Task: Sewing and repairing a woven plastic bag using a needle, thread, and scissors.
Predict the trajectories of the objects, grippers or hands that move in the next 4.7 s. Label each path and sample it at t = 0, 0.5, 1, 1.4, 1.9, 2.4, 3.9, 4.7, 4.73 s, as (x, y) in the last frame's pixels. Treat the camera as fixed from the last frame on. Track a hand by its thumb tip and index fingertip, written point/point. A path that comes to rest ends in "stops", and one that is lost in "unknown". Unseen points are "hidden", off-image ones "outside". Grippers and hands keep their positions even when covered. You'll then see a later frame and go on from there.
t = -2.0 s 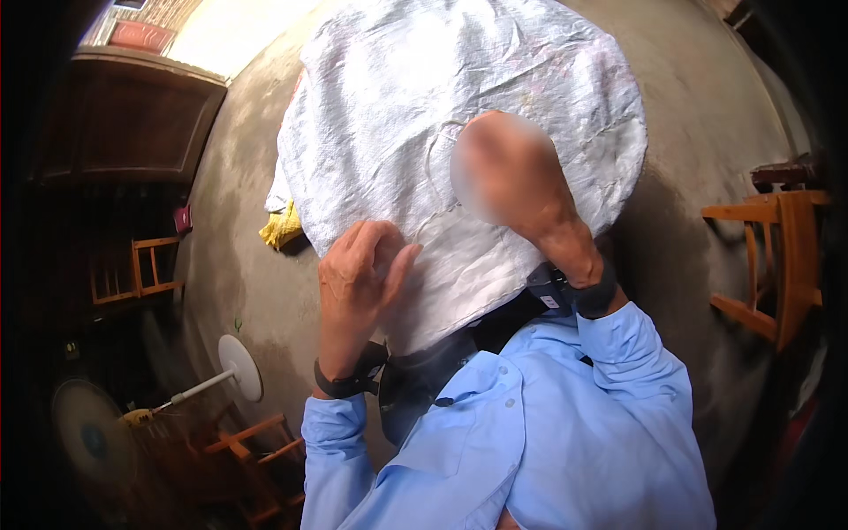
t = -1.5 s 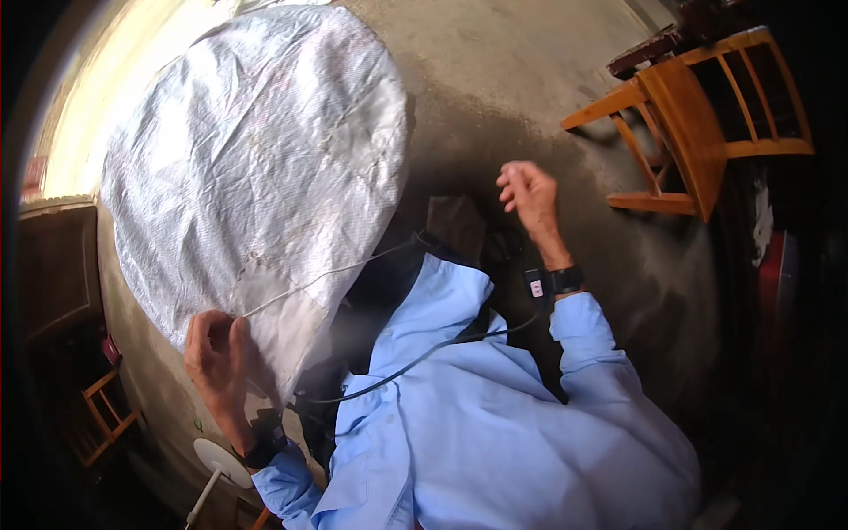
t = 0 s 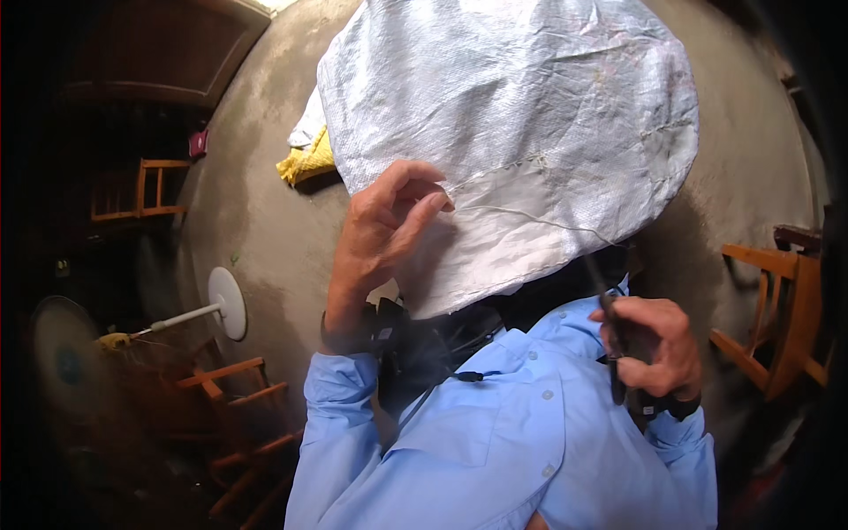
white woven plastic bag: (504, 132) (492, 141) (496, 145) (493, 145) (492, 145) (492, 143) (504, 115) (547, 122) (548, 121)
black-handled metal scissors: (610, 318) (551, 305) (531, 288) (525, 284) (521, 278) (516, 280) (545, 334) hidden hidden
needle with white thread: (543, 221) (538, 223) (542, 226) (534, 222) (530, 223) (526, 226) (530, 217) stops
left hand: (435, 196)/(436, 185) (456, 214)/(451, 186) (439, 211)/(437, 179) (434, 214)/(430, 180) (433, 219)/(428, 185) (430, 224)/(426, 192) (414, 204)/(398, 175) (402, 209)/(395, 175) (404, 208)/(397, 174)
right hand: (622, 359)/(607, 321) (567, 360)/(559, 347) (569, 279)/(543, 351) (563, 273)/(533, 352) (555, 267)/(526, 347) (549, 268)/(523, 349) (567, 367)/(566, 373) (627, 281)/(632, 272) (629, 274)/(632, 264)

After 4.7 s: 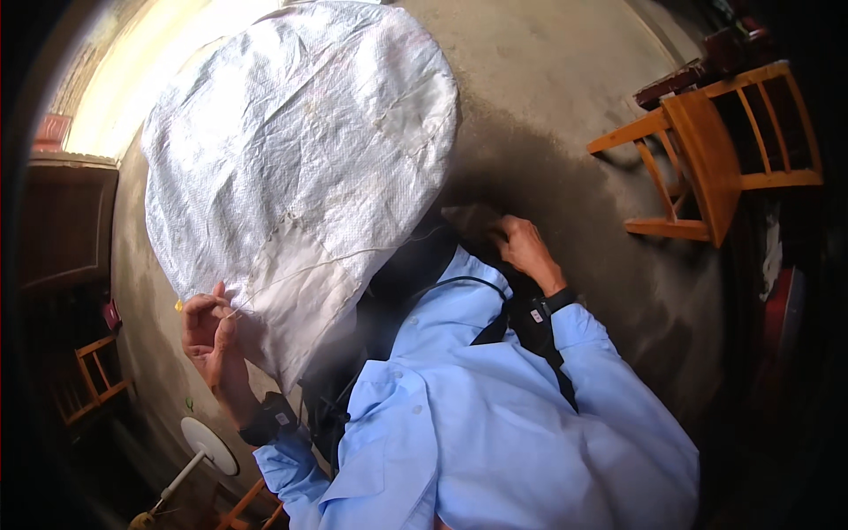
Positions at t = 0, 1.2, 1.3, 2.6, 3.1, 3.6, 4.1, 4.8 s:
white woven plastic bag: (302, 172) (299, 176) (297, 174) (286, 157) (288, 172) (280, 212) (278, 200) (273, 177)
needle with white thread: (338, 260) (348, 265) (368, 256) (706, 165) (681, 195) (661, 283) (661, 283) hidden
left hand: (227, 317)/(213, 293) (220, 321)/(205, 298) (230, 317)/(214, 295) (210, 282)/(174, 269) (212, 289)/(189, 272) (209, 286)/(184, 260) (179, 346)/(143, 282) (175, 195)/(170, 181)
right hand: (495, 238)/(493, 226) (488, 204)/(477, 206) (510, 191)/(499, 191) (758, 142)/(753, 134) (703, 175)/(713, 172) (431, 137)/(412, 142) (402, 46)/(393, 45) (325, 34)/(331, 53)

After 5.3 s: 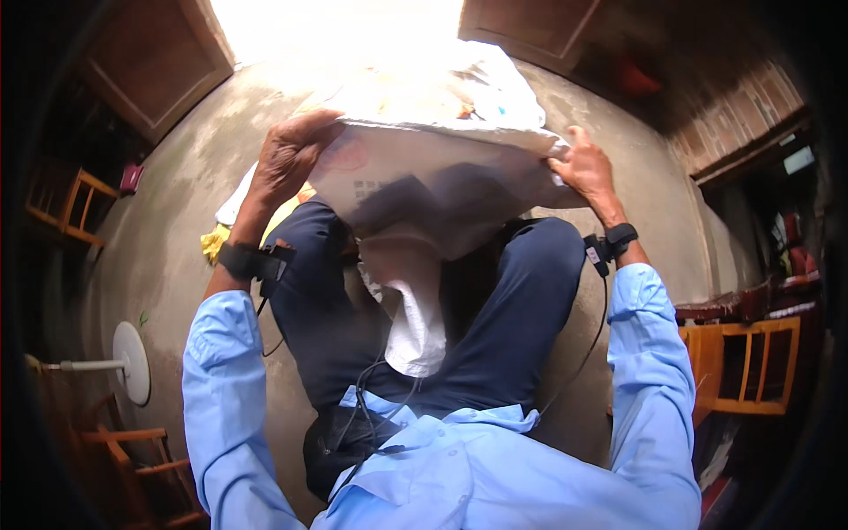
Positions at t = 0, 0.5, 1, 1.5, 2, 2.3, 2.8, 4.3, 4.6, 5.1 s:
white woven plastic bag: (431, 192) (449, 133) (470, 86) (480, 79) (489, 149) (511, 187) (717, 267) (546, 211) (507, 186) (489, 213)
left hand: (335, 132)/(341, 119) (327, 6)/outside outside unknown
right hand: (549, 162)/(568, 137) (639, 60)/(638, 75) (703, 7)/(687, 1) unknown

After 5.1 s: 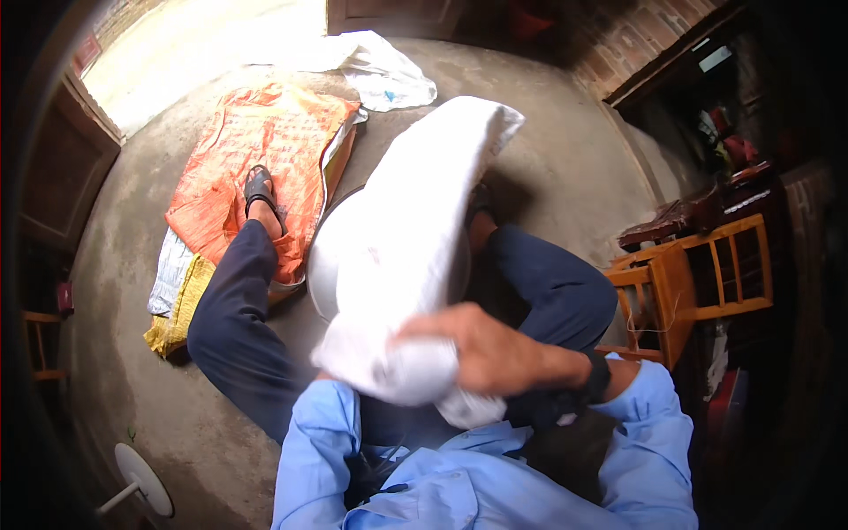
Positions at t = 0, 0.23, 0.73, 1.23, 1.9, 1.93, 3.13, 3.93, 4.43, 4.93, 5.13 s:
white woven plastic bag: (411, 245) (377, 266) (374, 247) (367, 230) (378, 248) (378, 248) (390, 278) (350, 226) (399, 235) (434, 286) (476, 317)
right hand: (428, 363)/(393, 345) (455, 359)/(427, 298) (415, 302)/(397, 296) (432, 299)/(408, 231) (399, 350)/(385, 325) (397, 361)/(381, 343) (448, 208)/(449, 206) (572, 154)/(571, 151) (581, 145)/(584, 150) (625, 154)/(613, 168) (656, 173)/(634, 185)

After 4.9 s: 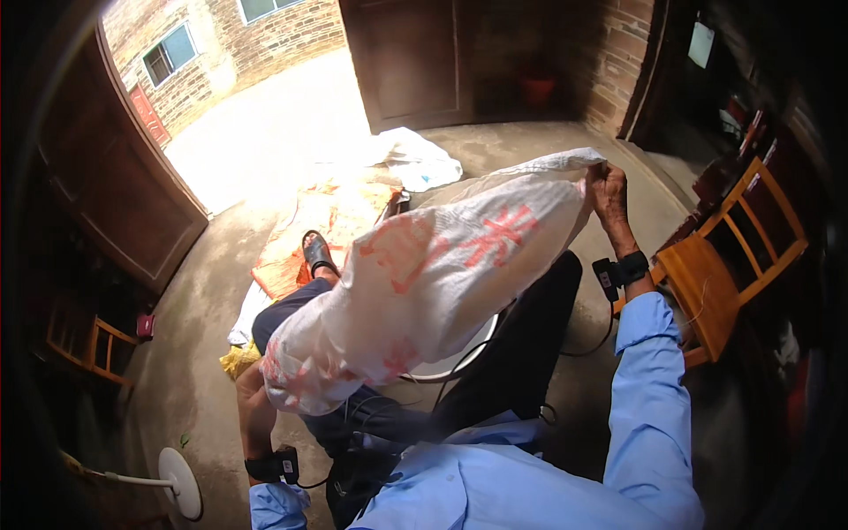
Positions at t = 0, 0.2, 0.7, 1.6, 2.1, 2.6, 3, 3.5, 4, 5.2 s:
white woven plastic bag: (431, 278) (463, 298) (484, 303) (528, 242) (532, 260) (519, 247) (523, 253) (524, 278) (520, 279) (425, 167)
left hand: (282, 378)/(287, 360) (309, 393)/(309, 387) (335, 421)/(342, 409) (447, 268)/(446, 225) (509, 272)/(506, 252) (518, 254)/(505, 234) (517, 261)/(520, 243) (523, 297)/(528, 260) (520, 305)/(532, 273) (345, 137)/(348, 117)
right hand: (588, 155)/(593, 174) (619, 158)/(617, 181) (617, 172)/(615, 178) (589, 164)/(571, 173) (631, 220)/(627, 213) (654, 238)/(650, 230) (646, 250)/(648, 240) (640, 256)/(649, 242) (634, 247)/(648, 228) (561, 183)/(546, 182)

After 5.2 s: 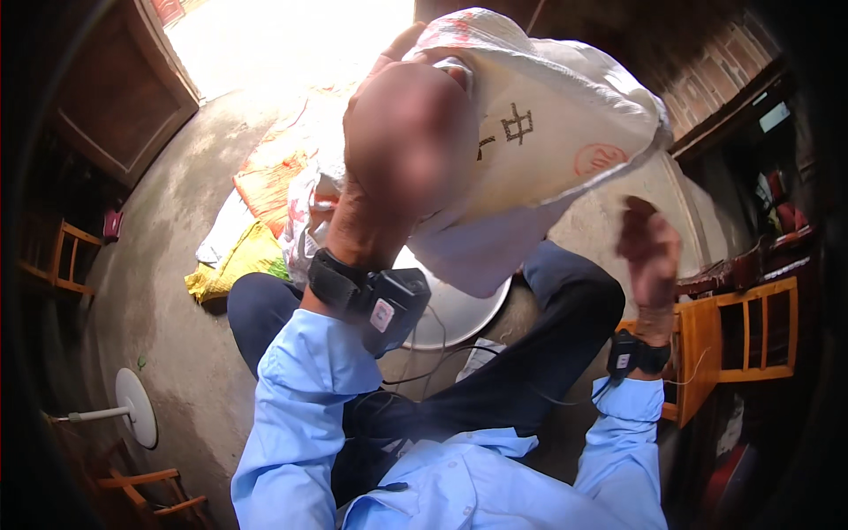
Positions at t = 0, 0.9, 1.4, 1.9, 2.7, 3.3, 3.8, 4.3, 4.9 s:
white woven plastic bag: (517, 146) (485, 155) (439, 177) (428, 140) (359, 171) (367, 126) (382, 96) (391, 130) (410, 155)
left hand: (413, 58)/(423, 29) (398, 199)/(387, 140) (220, 123)/(239, 110) (250, 133)/(242, 96) (163, 197)/(155, 175) (234, 79)/(261, 46) (358, 124)/(382, 117) (339, 113)/(382, 103) (251, 121)/(238, 106)
right hand: (642, 219)/(620, 203) (576, 151)/(561, 149) (633, 167)/(623, 160) (600, 148)/(582, 143) (656, 235)/(657, 228) (420, 158)/(422, 162) (395, 177)/(379, 168) (436, 142)/(437, 143) (603, 99)/(599, 108)

